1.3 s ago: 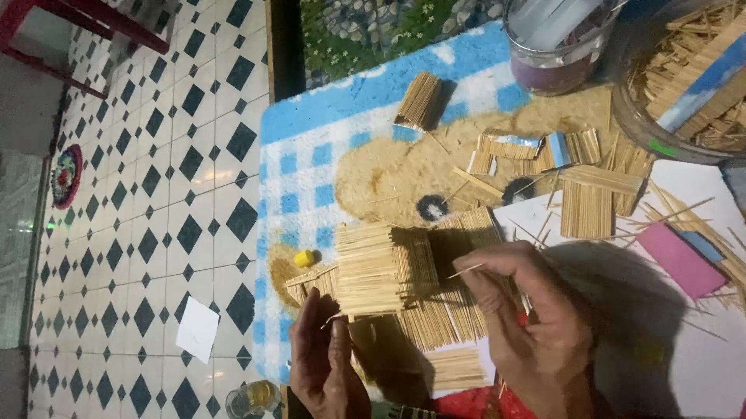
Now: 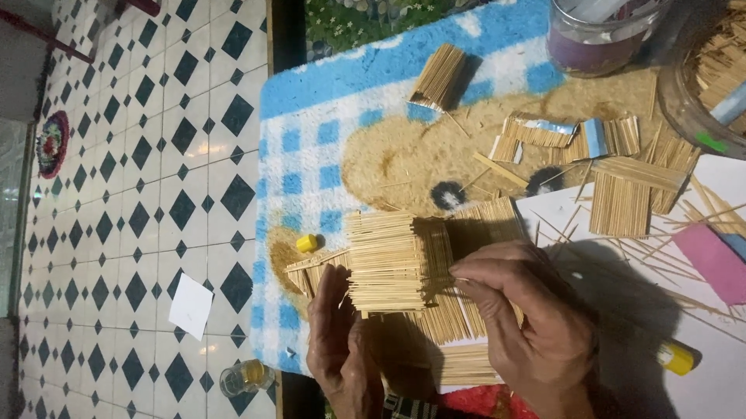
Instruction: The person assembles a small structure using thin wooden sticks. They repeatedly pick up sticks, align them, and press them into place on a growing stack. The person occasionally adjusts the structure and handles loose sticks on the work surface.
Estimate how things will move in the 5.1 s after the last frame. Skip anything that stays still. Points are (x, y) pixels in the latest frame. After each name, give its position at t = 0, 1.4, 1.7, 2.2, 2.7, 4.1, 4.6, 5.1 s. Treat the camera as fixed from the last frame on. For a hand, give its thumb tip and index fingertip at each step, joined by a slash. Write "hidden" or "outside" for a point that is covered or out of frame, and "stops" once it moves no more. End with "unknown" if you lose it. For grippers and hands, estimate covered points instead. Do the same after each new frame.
thin wooden toothpick: (450, 277) (432, 281) (432, 282) (429, 283) (428, 283) hidden hidden hidden
right hand: (464, 284)/(460, 276) (445, 290)/(444, 277) (444, 292)/(442, 282) (443, 294)/(442, 281) (444, 291)/(438, 283) (678, 297)/(692, 266) (661, 288)/(667, 261) (661, 263)/(672, 283)

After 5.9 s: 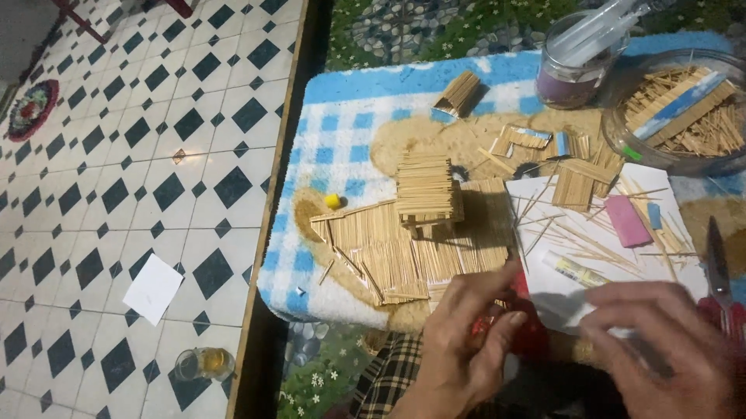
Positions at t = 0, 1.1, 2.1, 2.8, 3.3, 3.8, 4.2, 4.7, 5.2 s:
thin wooden toothpick: hidden (531, 175) (482, 187) (475, 196) (473, 198) (469, 201) hidden hidden hidden
left hand: (518, 317)/(517, 273) (368, 279)/(374, 286) (384, 232)/(359, 210) stops
right hand: (594, 344)/(599, 336) (531, 187)/(538, 172) (487, 197)/(484, 189) (482, 206)/(480, 194) (477, 205)/(477, 197) (474, 208)/(472, 198) (507, 200)/(509, 191) (505, 193)/(496, 182) (493, 202)/(482, 191)

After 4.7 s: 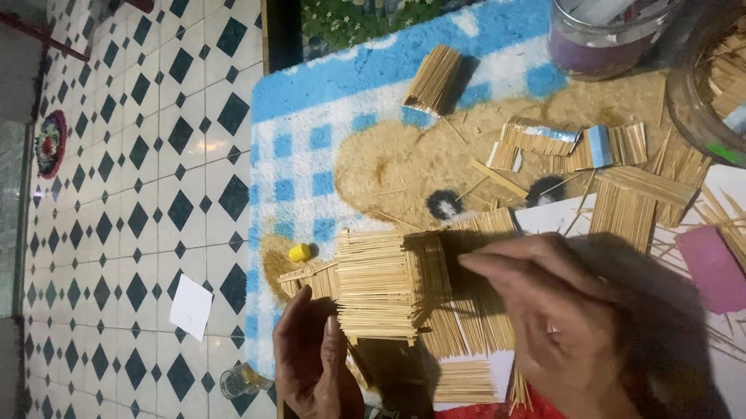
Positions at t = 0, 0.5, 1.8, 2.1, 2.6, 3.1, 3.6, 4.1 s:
thin wooden toothpick: hidden hidden (469, 257) (456, 271) (445, 290) (464, 281) (560, 326) outside
left hand: (334, 328)/(310, 295) (333, 325)/(308, 295) (336, 328)/(313, 294) (338, 327)/(313, 292) (337, 322)/(313, 286) (358, 341)/(319, 284) (386, 358)/(328, 284) outside
right hand: (486, 275)/(470, 264) (473, 281)/(453, 269) (471, 296)/(470, 286) (458, 292)/(455, 277) (453, 305)/(442, 291) (465, 297)/(461, 290) (558, 344)/(554, 345) outside

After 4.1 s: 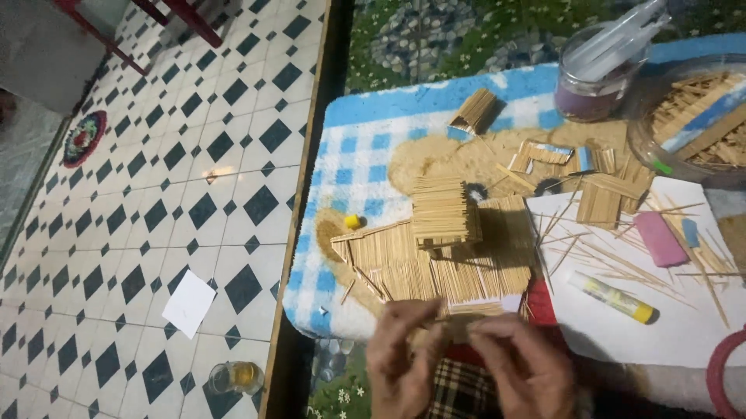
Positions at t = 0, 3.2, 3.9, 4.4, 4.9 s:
thin wooden toothpick: (457, 321) hidden hidden (524, 207) (505, 215)
left hand: (439, 328)/(440, 311) (338, 275)/(344, 264) (457, 326)/(446, 301) (440, 259)/(394, 218) (453, 262)/(406, 212)
right hand: (479, 347)/(472, 341) (652, 343)/(631, 325) (550, 265)/(551, 260) (527, 215)/(529, 203) (511, 219)/(512, 212)

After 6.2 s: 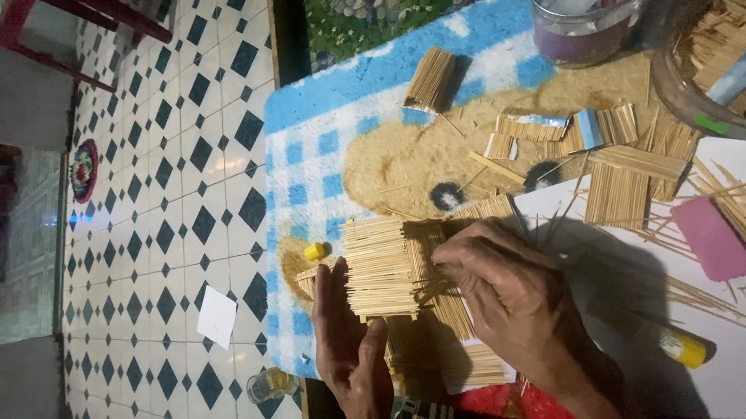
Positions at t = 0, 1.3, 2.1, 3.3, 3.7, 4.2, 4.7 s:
left hand: (387, 331)/(326, 270) (383, 328)/(326, 270) (368, 327)/(315, 278) (448, 353)/(450, 312) (447, 349)/(448, 312) (442, 337)/(441, 307) (463, 342)/(461, 306)
right hand: (447, 263)/(439, 263) (450, 268)/(439, 266) (481, 263)/(476, 252) outside/(556, 405) outside/(545, 403) outside/(557, 415) outside/(561, 414)

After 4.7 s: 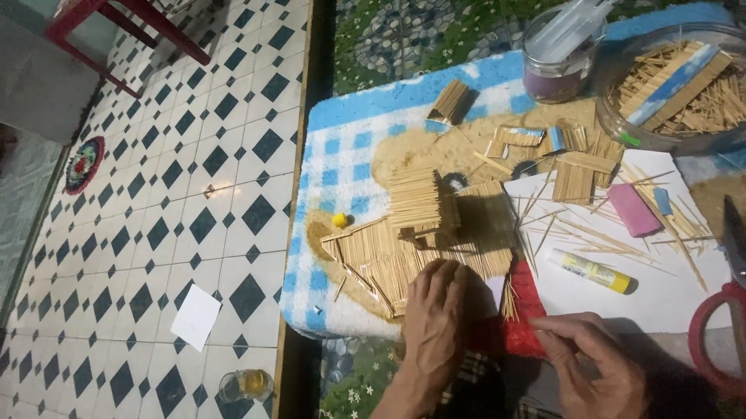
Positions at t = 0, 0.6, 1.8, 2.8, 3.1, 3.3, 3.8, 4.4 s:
thin wooden toothpick: hidden hidden hidden hidden (491, 304) (478, 285) (451, 288) (486, 279)
left hand: (460, 292)/(462, 259) (445, 302)/(453, 263) (459, 356)/(446, 306) (463, 347)/(449, 302) (460, 348)/(448, 303) (460, 347)/(449, 304) (461, 349)/(448, 303) (463, 350)/(443, 302)
right hand: (541, 345)/(534, 330) (542, 346)/(535, 331) (486, 305)/(452, 291) (484, 296)/(454, 292) (500, 277)/(486, 271) (488, 283)/(478, 273) (462, 278)/(456, 276) (491, 280)/(494, 272)

